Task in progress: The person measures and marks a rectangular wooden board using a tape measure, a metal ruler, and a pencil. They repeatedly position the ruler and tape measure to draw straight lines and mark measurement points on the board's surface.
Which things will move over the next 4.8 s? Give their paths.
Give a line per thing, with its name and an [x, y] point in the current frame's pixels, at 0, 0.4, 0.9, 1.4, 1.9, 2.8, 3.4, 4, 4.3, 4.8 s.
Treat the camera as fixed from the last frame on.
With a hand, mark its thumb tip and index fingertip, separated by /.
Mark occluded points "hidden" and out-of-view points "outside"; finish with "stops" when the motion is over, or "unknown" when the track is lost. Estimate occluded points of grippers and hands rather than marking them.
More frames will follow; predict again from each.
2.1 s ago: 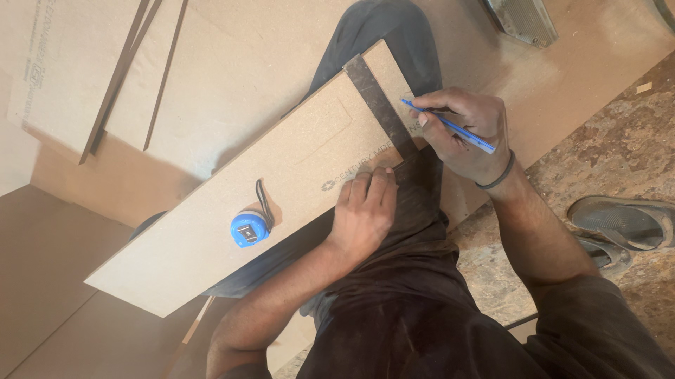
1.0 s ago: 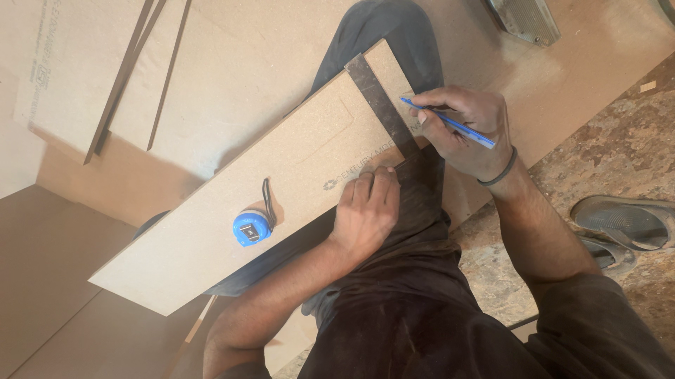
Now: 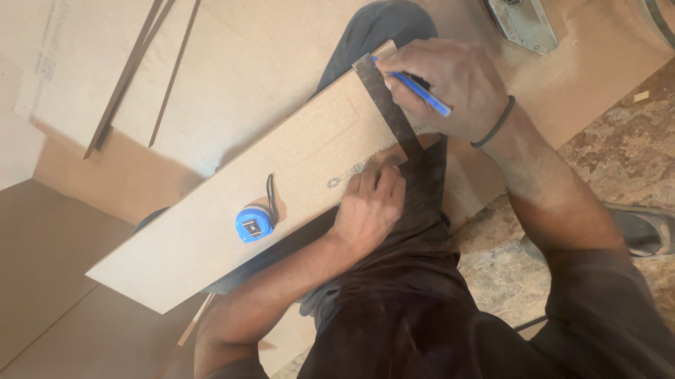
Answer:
long rectangular MDF board: [273, 183] [273, 183] [273, 183] [273, 183] [273, 183] [286, 181] [334, 131] outside [278, 54] [324, 168]
blue tape measure: [254, 224] [254, 224] [254, 224] [254, 224] [254, 224] [155, 230] [189, 231] [232, 235] [332, 237] [372, 241]
dark metal L-shaped square ruler: [391, 109] [391, 109] [390, 112] [390, 107] [493, 118] [483, 113] [477, 110] stops
blue pen: [412, 86] [447, 148] [435, 108] [490, 169] [519, 177] [473, 118] outside outside outside [204, 222]
left hand: [386, 194]/[391, 176] [389, 194]/[392, 182] [385, 197]/[391, 182] [386, 197]/[390, 186] [431, 224]/[436, 205] [188, 208]/[162, 196] [224, 211]/[209, 199] [270, 204]/[258, 193] [370, 225]/[370, 194] [407, 236]/[407, 220]
right hand: [395, 80]/[391, 70] [420, 137]/[419, 128] [401, 96]/[398, 90] [459, 157]/[454, 141] [493, 149]/[509, 139] [449, 102]/[466, 88] outside outside outside [196, 240]/[202, 223]

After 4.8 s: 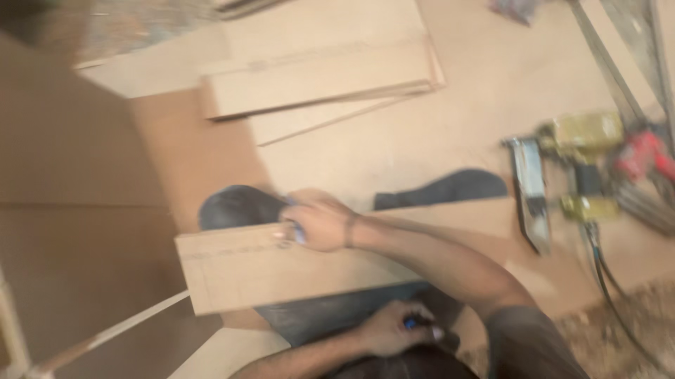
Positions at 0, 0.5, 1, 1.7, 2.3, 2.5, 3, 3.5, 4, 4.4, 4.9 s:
long rectangular MDF board: [353, 258] [314, 268] [308, 270] stops
blue tape measure: [410, 323] [370, 287] [422, 261] [412, 258] [431, 255] [435, 254] [440, 249] [439, 252] stops
blue pen: [295, 226] [405, 227] [447, 259] [518, 257] [526, 262] [522, 258] [541, 260] [520, 282] [514, 279] stops
left hand: [437, 335]/[432, 326] [351, 271]/[362, 260] [415, 291]/[393, 238] [407, 265]/[401, 244] [426, 261]/[432, 254] [431, 258]/[438, 252] [430, 257]/[438, 253] [429, 257]/[436, 255] [432, 257]/[432, 258] stops
right hand: [280, 235]/[289, 227] [372, 235]/[371, 222] [414, 272]/[420, 255] [489, 244]/[497, 242] [492, 249]/[503, 247] [490, 248]/[500, 244] [512, 252]/[512, 248] [493, 268]/[498, 266] [489, 267]/[494, 265] stops

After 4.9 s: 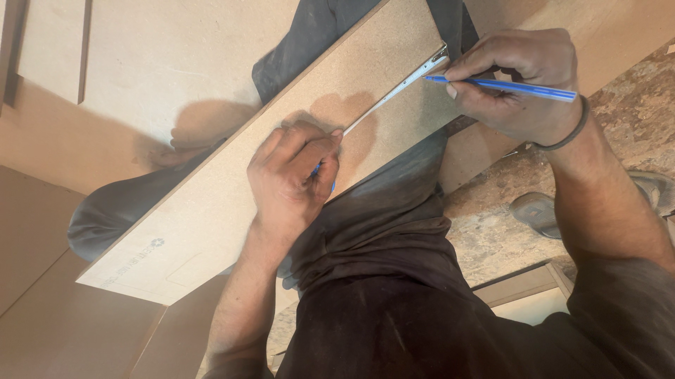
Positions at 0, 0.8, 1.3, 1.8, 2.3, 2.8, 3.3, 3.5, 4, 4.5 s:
long rectangular MDF board: [276, 166] [276, 166] [276, 166] [276, 166] [276, 166] [276, 166] [276, 166] [267, 162] [257, 146] [258, 139]
blue tape measure: [317, 168] [317, 168] [317, 169] [316, 169] [297, 177] [278, 185] [258, 193] stops
dark metal L-shaped square ruler: [470, 47] [470, 47] [470, 47] [470, 47] [473, 56] [542, 52] [408, 83] [424, 102] [392, 57] [374, 64]
blue pen: [500, 86] [499, 83] [499, 85] [556, 66] [466, 97] [555, 107] [482, 135] [481, 95] [477, 64] [481, 58]
left hand: [338, 141]/[336, 150] [336, 142]/[335, 150] [340, 142]/[336, 151] [332, 145]/[335, 142] [374, 166]/[356, 145] [330, 202]/[308, 193] [417, 189]/[409, 155] [401, 188]/[399, 166] [384, 156]/[378, 134] [394, 154]/[388, 134]
right hand: [448, 83]/[458, 74] [443, 79]/[455, 73] [443, 80]/[454, 75] [510, 50]/[505, 45] [461, 88]/[468, 77] [516, 84]/[543, 78] [436, 120]/[462, 110] [444, 87]/[472, 71] [437, 43]/[457, 39] [433, 42]/[461, 31]

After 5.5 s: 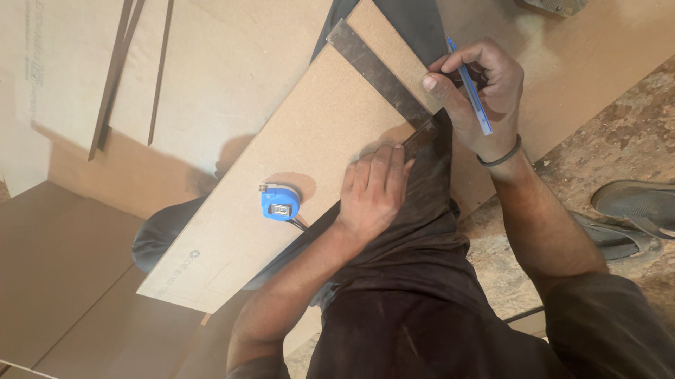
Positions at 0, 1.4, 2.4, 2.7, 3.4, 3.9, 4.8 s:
blue pen: [469, 87] [467, 87] [404, 26] [417, 41] [469, 122] [407, 44] [482, 149]
left hand: [407, 162]/[397, 145] [406, 163]/[396, 145] [406, 159]/[401, 114] stops
right hand: [425, 77]/[449, 73] [429, 74]/[445, 71] [369, 25]/[362, 19] [375, 40]/[379, 38] [428, 117]/[427, 108] [373, 49]/[370, 42] [453, 140]/[447, 129]

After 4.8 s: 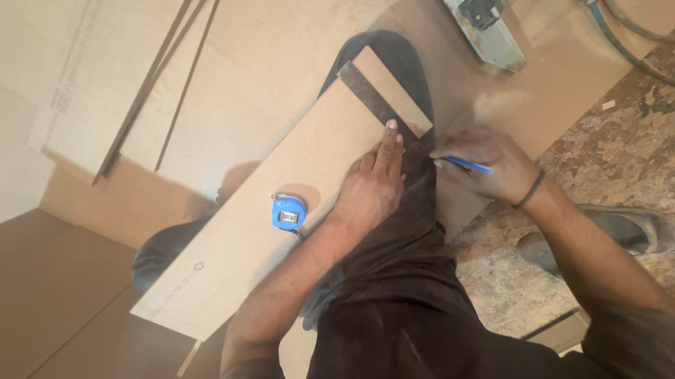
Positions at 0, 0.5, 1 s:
dark metal L-shaped square ruler: [376, 103] [377, 89] hidden
blue pen: [462, 163] [438, 108] [472, 115]
right hand: [439, 157]/[434, 147] [408, 108]/[403, 99] [438, 98]/[434, 92]

